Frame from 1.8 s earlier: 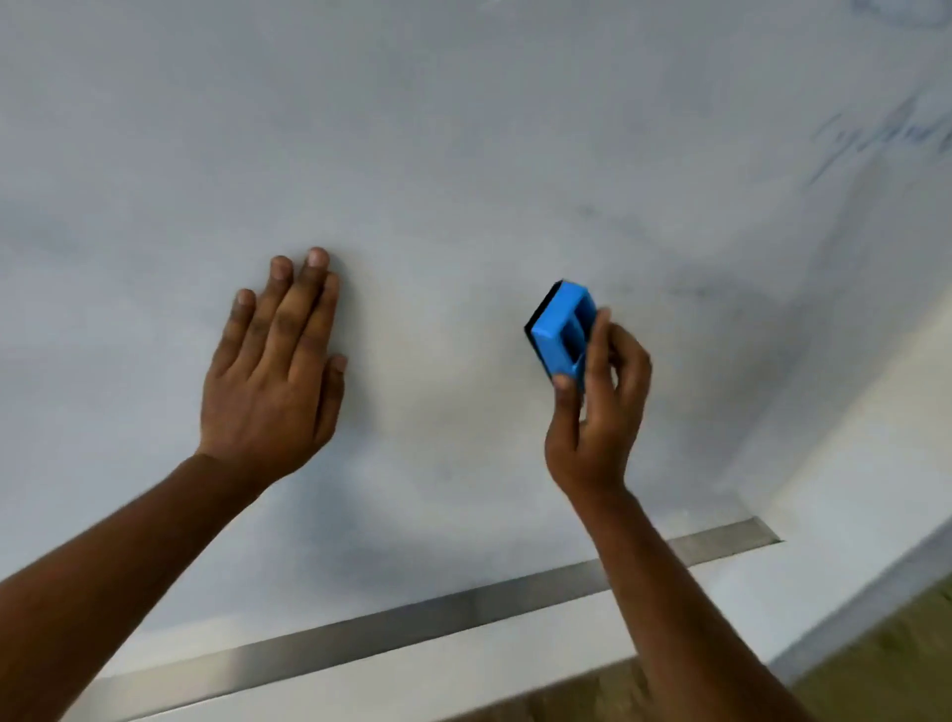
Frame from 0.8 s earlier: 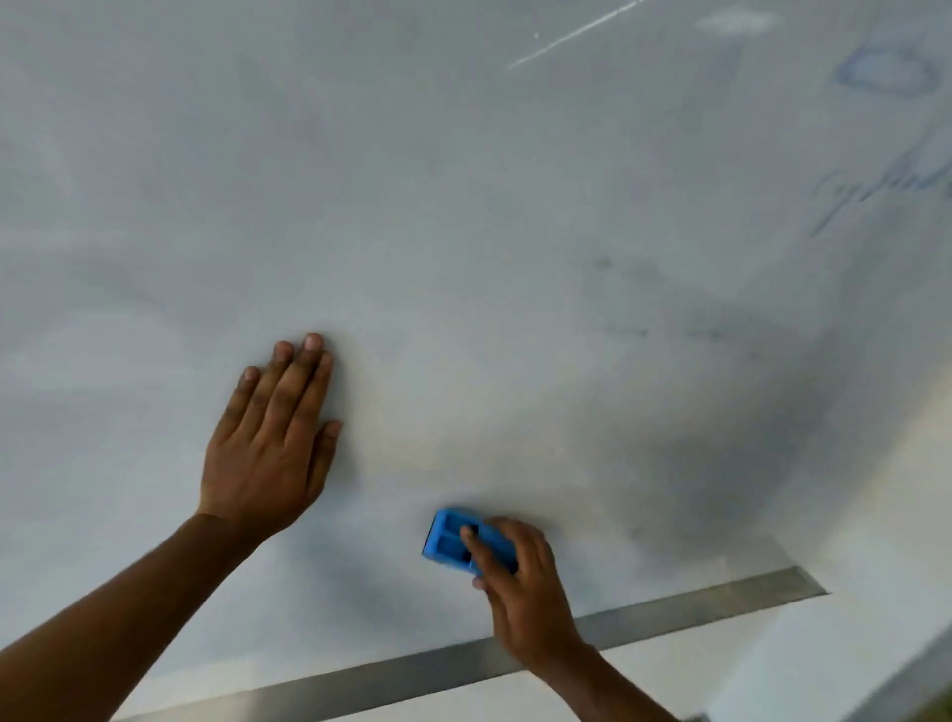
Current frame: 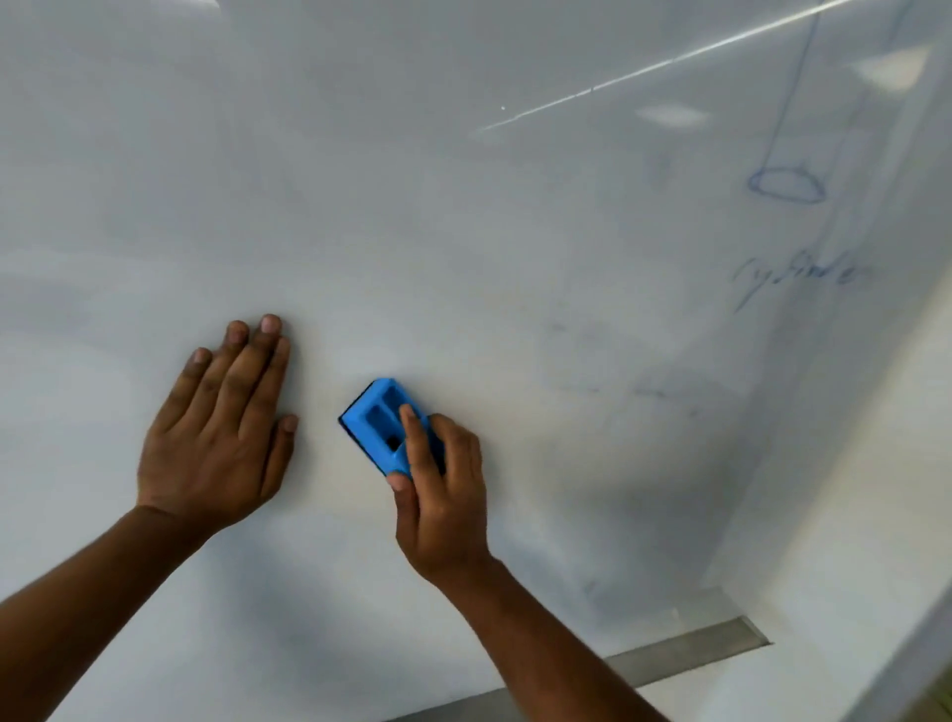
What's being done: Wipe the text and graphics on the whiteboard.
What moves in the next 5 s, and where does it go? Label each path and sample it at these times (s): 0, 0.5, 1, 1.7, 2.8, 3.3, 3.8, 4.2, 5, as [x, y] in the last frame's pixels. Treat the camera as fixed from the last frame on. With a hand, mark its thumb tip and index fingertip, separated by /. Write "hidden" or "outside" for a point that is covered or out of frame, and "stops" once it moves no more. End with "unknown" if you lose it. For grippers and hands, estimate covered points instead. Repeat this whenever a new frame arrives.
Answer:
blue whiteboard eraser: [396, 435] [505, 318] [307, 687] [274, 672] [575, 436] [851, 329] [742, 290] [813, 269] [793, 284]
left hand: [280, 405]/[262, 332] [138, 402]/[90, 325] [135, 432]/[91, 357] [148, 500]/[115, 437] [414, 376]/[408, 300] [589, 239]/[592, 142] [609, 232]/[611, 139] [609, 234]/[613, 142] [615, 218]/[614, 109]
right hand: [399, 463]/[415, 404] [498, 343]/[548, 313] [314, 692]/[287, 644] [285, 682]/[269, 640] [573, 448]/[609, 414] [865, 330]/[873, 325] [753, 308]/[767, 267] [831, 276]/[842, 254] [791, 294]/[825, 264]

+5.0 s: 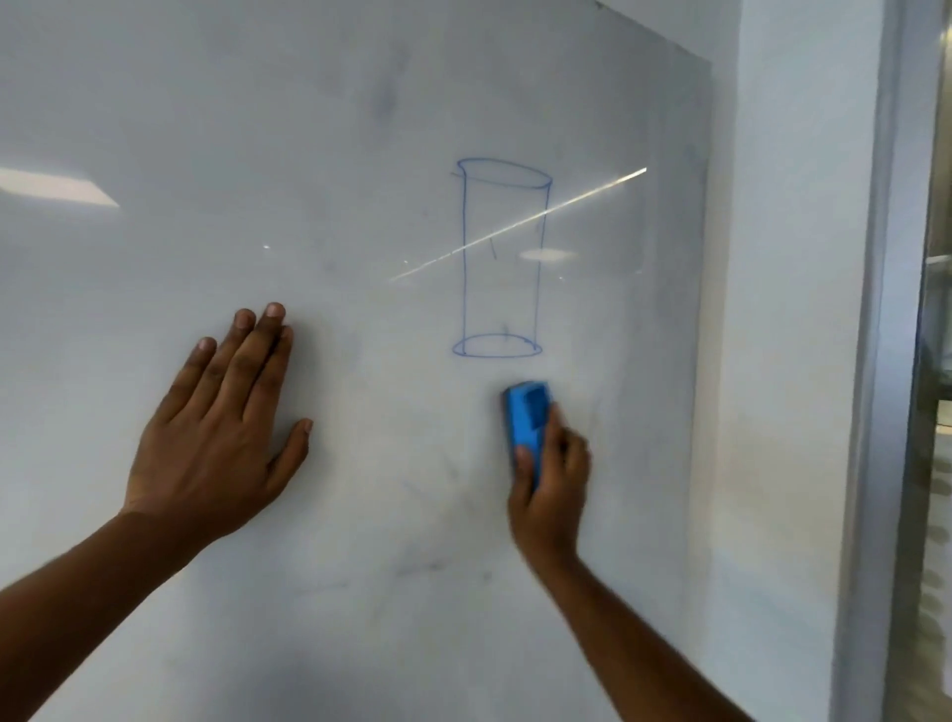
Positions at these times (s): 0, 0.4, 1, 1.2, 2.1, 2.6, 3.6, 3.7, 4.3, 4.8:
blue whiteboard eraser: [530, 432] [425, 377] [413, 385] [565, 315] [375, 201] [443, 260] [398, 676] [422, 607] outside [191, 543]
left hand: [299, 408]/[268, 317] [285, 371]/[252, 277] [286, 373]/[255, 278] [266, 366]/[234, 266] [264, 366]/[228, 274] [167, 402]/[127, 307] [152, 559]/[110, 481] [155, 564]/[113, 480] outside outside
right hand: [526, 442]/[554, 409] [424, 393]/[451, 340] [408, 405]/[435, 345] [555, 318]/[599, 294] [370, 223]/[404, 153] [444, 283]/[464, 220] [417, 692]/[392, 645] [445, 609]/[429, 562] outside [191, 577]/[225, 513]

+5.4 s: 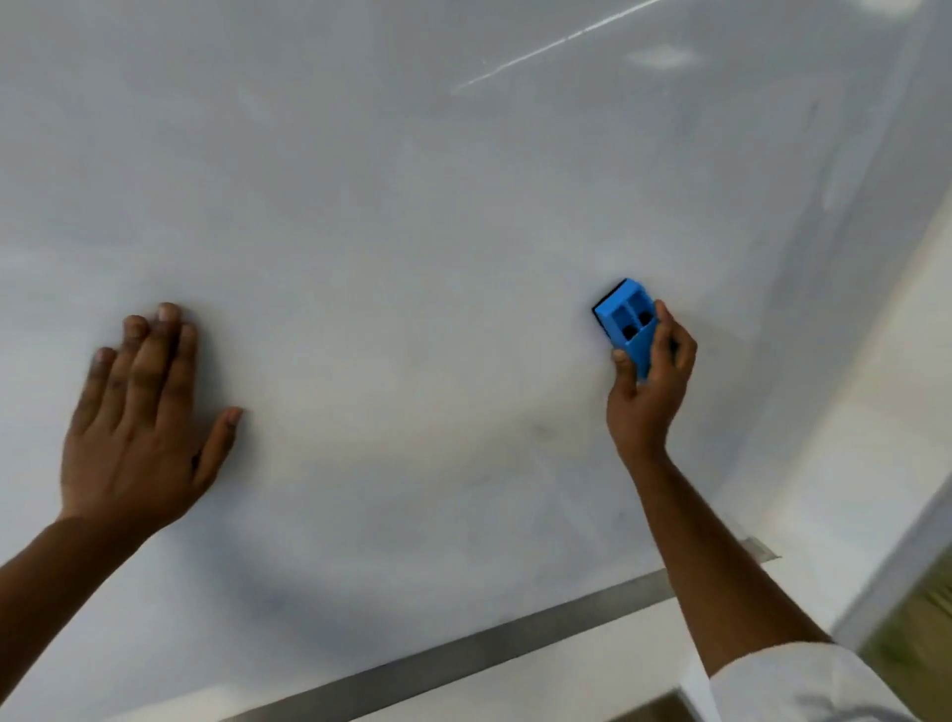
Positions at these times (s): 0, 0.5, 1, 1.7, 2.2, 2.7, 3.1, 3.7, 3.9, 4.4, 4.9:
blue whiteboard eraser: [632, 327] [590, 423] [468, 504] outside [196, 477] outside outside outside outside outside outside
left hand: [229, 402]/[166, 319] [219, 409]/[161, 340] [206, 422]/[157, 349] outside outside outside outside outside unknown
right hand: [624, 341]/[661, 311] [572, 446]/[609, 412] [441, 509]/[496, 492] outside [173, 500]/[238, 468] outside outside/[28, 432] outside outside outside outside

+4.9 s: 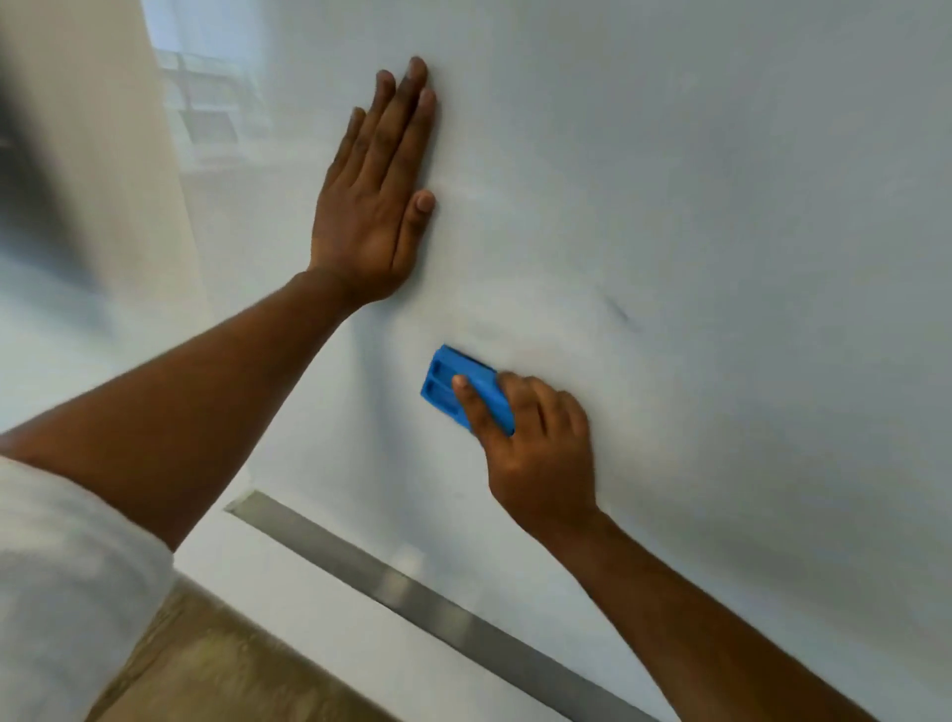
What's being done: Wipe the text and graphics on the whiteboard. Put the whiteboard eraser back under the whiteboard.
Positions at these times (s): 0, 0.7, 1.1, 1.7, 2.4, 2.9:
blue whiteboard eraser: [472, 395] [553, 612] [580, 644] [577, 647] [512, 638] [515, 651]
left hand: [423, 175]/[407, 82] [440, 525]/[418, 458] [541, 607]/[538, 603] [531, 616]/[524, 629] [473, 624]/[476, 611] [477, 640]/[477, 622]
right hand: [503, 409]/[477, 368] [554, 633]/[570, 565] [585, 679]/[605, 597] [609, 709]/[655, 663] [524, 677]/[528, 661] [516, 684]/[536, 666]

